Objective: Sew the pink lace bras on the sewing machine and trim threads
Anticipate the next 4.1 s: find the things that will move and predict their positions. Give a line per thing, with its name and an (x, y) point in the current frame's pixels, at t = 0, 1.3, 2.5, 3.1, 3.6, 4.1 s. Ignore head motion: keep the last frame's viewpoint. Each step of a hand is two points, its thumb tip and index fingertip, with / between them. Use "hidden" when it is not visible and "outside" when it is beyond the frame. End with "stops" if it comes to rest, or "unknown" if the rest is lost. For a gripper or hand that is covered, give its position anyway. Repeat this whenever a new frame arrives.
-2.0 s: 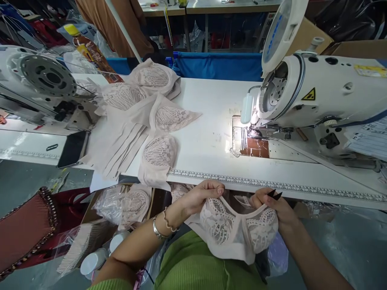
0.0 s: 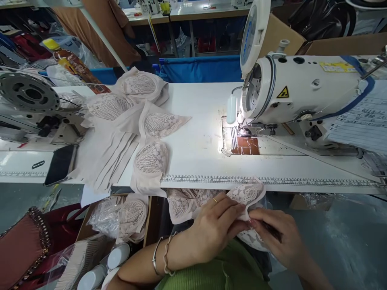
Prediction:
pink lace bra: (248, 211) (231, 206) (246, 215) (248, 216) (250, 216) (249, 220)
orange-handled thread snips: (272, 230) (278, 210) (271, 210) (271, 211) (272, 205) (255, 204)
left hand: (251, 223)/(251, 207) (209, 190)/(209, 191) (240, 213)/(232, 218) (242, 211)/(237, 204) (251, 205)/(247, 208) (246, 207)/(244, 212)
right hand: (251, 217)/(247, 225) (257, 199)/(264, 206) (252, 204)/(255, 213) (252, 203)/(255, 206) (264, 198)/(259, 209) (245, 199)/(244, 202)

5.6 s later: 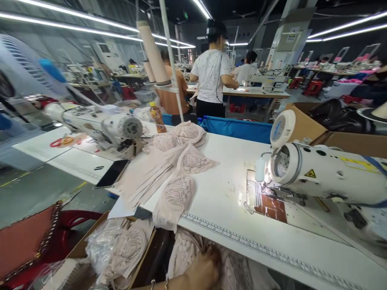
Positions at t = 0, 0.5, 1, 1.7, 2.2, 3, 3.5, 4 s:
pink lace bra: (221, 270) (215, 258) stops
orange-handled thread snips: hidden hidden (304, 277) (288, 256) (289, 251) (292, 249) (307, 258) outside
left hand: (218, 273)/(218, 275) (265, 184)/(259, 189) (270, 215)/(267, 215) (291, 184)/(304, 195) (268, 125)/(263, 129) (251, 193)/(257, 192) outside (281, 245)/(279, 247)

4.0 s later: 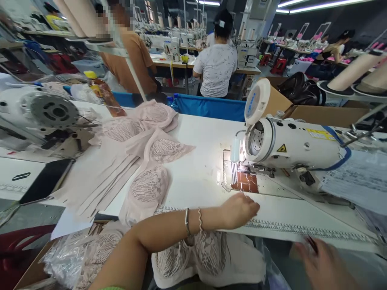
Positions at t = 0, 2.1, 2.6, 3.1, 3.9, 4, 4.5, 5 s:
orange-handled thread snips: (311, 244) hidden hidden (325, 223) (263, 186) (261, 180) (251, 172) (261, 183)
left hand: (254, 213)/(252, 215) (237, 168)/(234, 171) (237, 169)/(233, 171) (236, 169)/(232, 171) (237, 169)/(232, 171) (237, 168)/(233, 171) (237, 168)/(232, 171) (242, 177)/(243, 181)

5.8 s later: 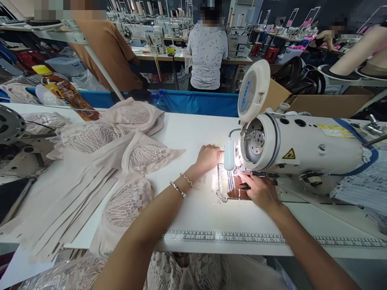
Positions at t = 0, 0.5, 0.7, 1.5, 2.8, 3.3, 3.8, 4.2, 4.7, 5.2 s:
pink lace bra: (134, 177) (134, 177) (134, 177) (134, 177) (134, 177) (134, 177) (134, 177) (139, 178) (210, 211) (203, 209)
orange-handled thread snips: (246, 187) (253, 193) (259, 209) (260, 202) hidden (263, 200) (285, 255) (283, 255) (220, 212) (266, 203)
left hand: (217, 154)/(219, 160) (217, 147)/(217, 156) (222, 161)/(218, 164) (218, 152)/(216, 154) (229, 153)/(230, 156) outside (225, 256)/(238, 251) (135, 198)/(137, 193) (201, 219)/(209, 209) (213, 183)/(219, 179)
right hand: (253, 181)/(236, 173) (257, 185)/(242, 181) (259, 198)/(248, 192) (257, 194)/(251, 190) unknown

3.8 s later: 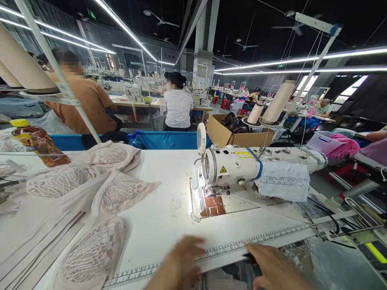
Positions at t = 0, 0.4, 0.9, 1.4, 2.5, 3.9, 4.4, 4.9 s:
pink lace bra: (106, 217) (111, 218) (183, 233) (179, 237) (168, 239) hidden hidden (176, 233)
orange-handled thread snips: (250, 258) (244, 252) (193, 227) (229, 213) (239, 213) stops
left hand: (198, 268)/(209, 261) (106, 240)/(107, 235) (175, 241)/(183, 229) (187, 207)/(191, 203) (182, 204)/(185, 206) unknown
right hand: (258, 276)/(252, 262) (240, 251)/(232, 251) (187, 223)/(188, 228) (226, 214)/(226, 211) unknown

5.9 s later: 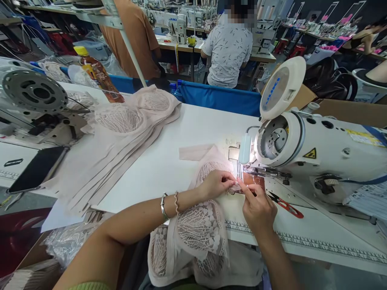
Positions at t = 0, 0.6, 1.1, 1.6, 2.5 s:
pink lace bra: (207, 201) (207, 204) (205, 206) stops
orange-handled thread snips: (286, 205) (286, 205) (286, 205) (283, 205) (277, 199)
left hand: (233, 182)/(236, 187) (240, 192)/(240, 196) (245, 202)/(243, 206) (240, 205)/(238, 210) (237, 199)/(239, 207)
right hand: (255, 192)/(238, 178) (240, 188)/(235, 176) (249, 185)/(254, 205) (272, 206)/(272, 216) (275, 198)/(278, 213)

